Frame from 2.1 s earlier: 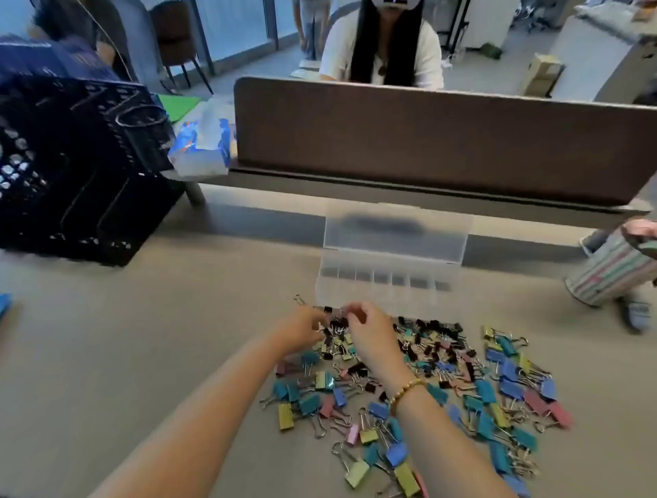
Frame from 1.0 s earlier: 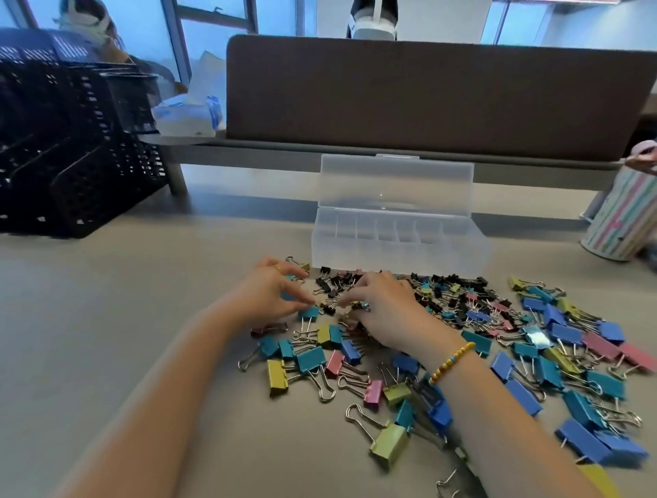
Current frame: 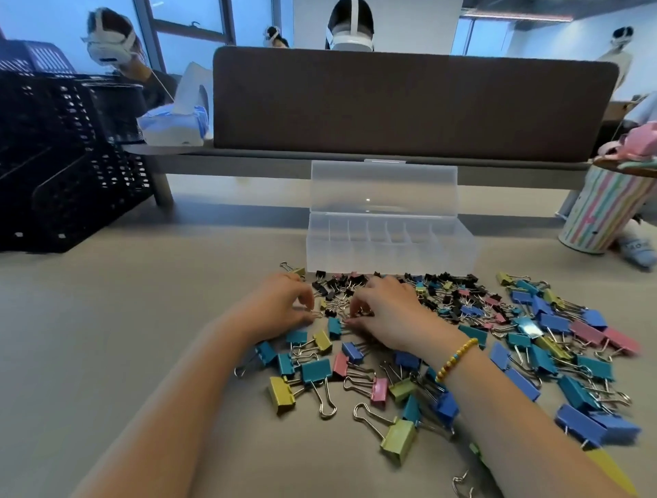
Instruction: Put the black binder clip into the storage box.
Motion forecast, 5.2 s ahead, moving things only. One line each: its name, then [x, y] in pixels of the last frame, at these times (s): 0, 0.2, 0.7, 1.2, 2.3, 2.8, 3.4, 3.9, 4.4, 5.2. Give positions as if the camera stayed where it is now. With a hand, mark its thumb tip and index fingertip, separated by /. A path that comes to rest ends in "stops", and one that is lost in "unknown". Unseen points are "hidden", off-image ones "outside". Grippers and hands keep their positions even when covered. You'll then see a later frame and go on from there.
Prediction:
bunch of small black binder clips: hidden hidden [336, 288] hidden hidden [363, 259] [381, 270] [379, 269] [341, 299] [382, 274]
left hand: [318, 312]/[316, 303] [323, 277]/[319, 271] [323, 290]/[317, 270] [331, 289]/[334, 278] [310, 244]/[311, 256] [329, 282]/[320, 277] [314, 302]/[322, 276] [317, 290]/[321, 280] [292, 240]/[297, 248] [332, 304]/[327, 295]
right hand: [342, 317]/[345, 308] [353, 300]/[351, 285] [322, 309]/[331, 267] [323, 307]/[332, 271] [343, 287]/[346, 276] [362, 260]/[360, 257] [374, 245]/[372, 252] [372, 246]/[366, 248] [324, 308]/[326, 293] [369, 252]/[370, 263]

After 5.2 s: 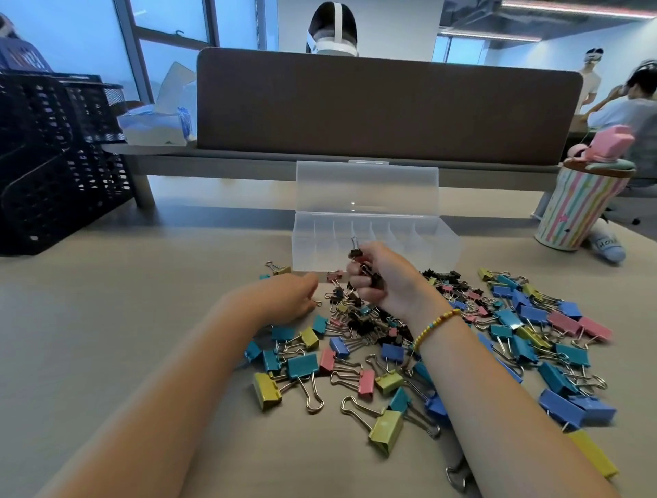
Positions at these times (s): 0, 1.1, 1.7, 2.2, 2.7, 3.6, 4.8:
left hand: [318, 301]/[313, 293] [335, 267]/[341, 268] [337, 325]/[318, 316] [341, 310]/[324, 304] [329, 299]/[320, 295] [316, 271]/[324, 263] [321, 295]/[318, 290]
right hand: [354, 249]/[355, 258] [351, 315]/[365, 310] [348, 298]/[358, 298] [342, 313]/[359, 302] [349, 297]/[355, 292] [347, 274]/[340, 270] [344, 283]/[350, 280]

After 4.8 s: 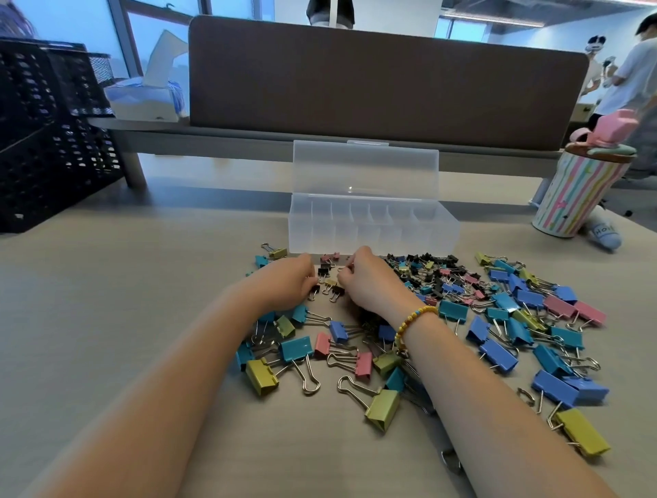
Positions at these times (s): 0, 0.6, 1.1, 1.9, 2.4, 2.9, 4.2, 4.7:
bunch of small black binder clips: hidden [381, 260] [383, 259] [351, 277] hidden hidden hidden hidden
left hand: [319, 277]/[315, 272] [323, 287]/[311, 283] [335, 273]/[325, 284] [316, 269]/[325, 251] [317, 278]/[310, 264] [317, 233]/[323, 247] [371, 301]/[350, 306] [354, 288]/[336, 290]
right hand: [343, 265]/[348, 262] [368, 242]/[370, 245] [373, 243]/[374, 245] [344, 276]/[332, 261] [344, 285]/[333, 270] [339, 279]/[341, 255] [367, 257]/[369, 274] [365, 309]/[390, 306]

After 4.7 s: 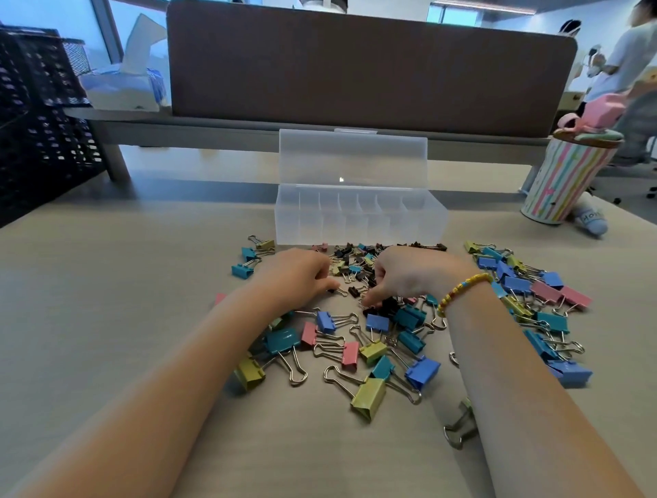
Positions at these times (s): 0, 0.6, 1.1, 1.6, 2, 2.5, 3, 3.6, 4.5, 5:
bunch of small black binder clips: hidden hidden hidden [287, 238] [280, 245] [293, 250] [303, 254] [302, 272] [302, 248] hidden
bunch of small black binder clips: hidden hidden hidden [374, 244] [370, 250] [344, 278] [342, 272] [355, 264] [376, 252] hidden
left hand: [342, 278]/[324, 280] [338, 290]/[338, 274] [323, 277]/[316, 268] [295, 223]/[298, 225] [283, 210]/[295, 230] [309, 259]/[316, 250] [303, 252]/[300, 237] [299, 269]/[290, 273] [310, 214]/[315, 239] [325, 267]/[326, 255]
right hand: [353, 299]/[378, 295] [348, 289]/[356, 278] [351, 278]/[360, 285] [360, 228]/[365, 233] [359, 215]/[361, 231] [319, 301]/[324, 292] [323, 284]/[327, 269] [321, 287]/[330, 288] [365, 227]/[364, 234] [349, 267]/[332, 254]

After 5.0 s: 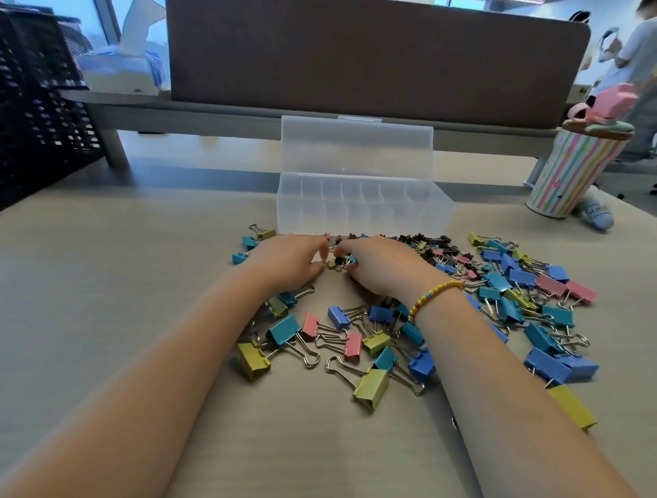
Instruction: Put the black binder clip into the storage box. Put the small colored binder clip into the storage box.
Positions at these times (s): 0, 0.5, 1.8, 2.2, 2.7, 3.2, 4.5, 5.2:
bunch of small black binder clips: hidden hidden [283, 188] [264, 161] [268, 155] [290, 148] hidden [290, 219]
bunch of small black binder clips: hidden hidden [351, 202] [309, 186] [288, 222] stops
left hand: [327, 256]/[328, 245] [324, 236]/[325, 250] [279, 168]/[291, 169] [252, 150]/[261, 148] [256, 143]/[264, 142] [269, 127]/[290, 138] [336, 216]/[337, 218] [367, 272]/[357, 253]
right hand: [352, 258]/[334, 244] [348, 259]/[346, 253] [335, 178]/[335, 173] [311, 160]/[298, 155] [288, 160]/[276, 154] [328, 160]/[325, 148] [366, 195]/[350, 191] [386, 278]/[406, 276]

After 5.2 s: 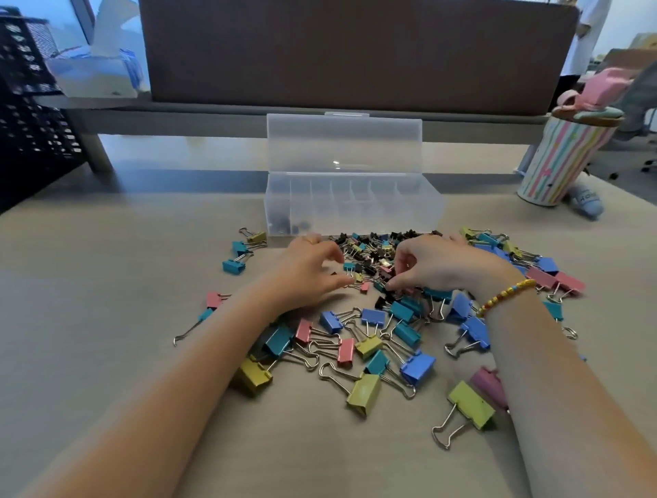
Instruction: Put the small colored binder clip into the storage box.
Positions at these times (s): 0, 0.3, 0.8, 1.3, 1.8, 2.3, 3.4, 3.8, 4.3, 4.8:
small black binder clip: hidden hidden hidden hidden hidden hidden [326, 262] [312, 249] [302, 222] hidden
small black binder clip: hidden hidden hidden hidden hidden hidden hidden [350, 256] [383, 243] hidden
left hand: [358, 274]/[348, 254] [381, 293]/[369, 229] [370, 281]/[361, 230] [348, 251]/[342, 216] [330, 277]/[323, 226] [318, 272]/[325, 247] [325, 258]/[323, 250] [322, 252]/[322, 241] [301, 210]/[311, 213] [342, 260]/[327, 237]
right hand: [378, 279]/[397, 275] [369, 275]/[388, 265] [385, 283]/[404, 273] [374, 254]/[381, 240] [335, 283]/[346, 222] [324, 274]/[333, 231] [338, 259]/[341, 252] [353, 252]/[343, 244] [378, 234]/[359, 226] [339, 256]/[357, 246]

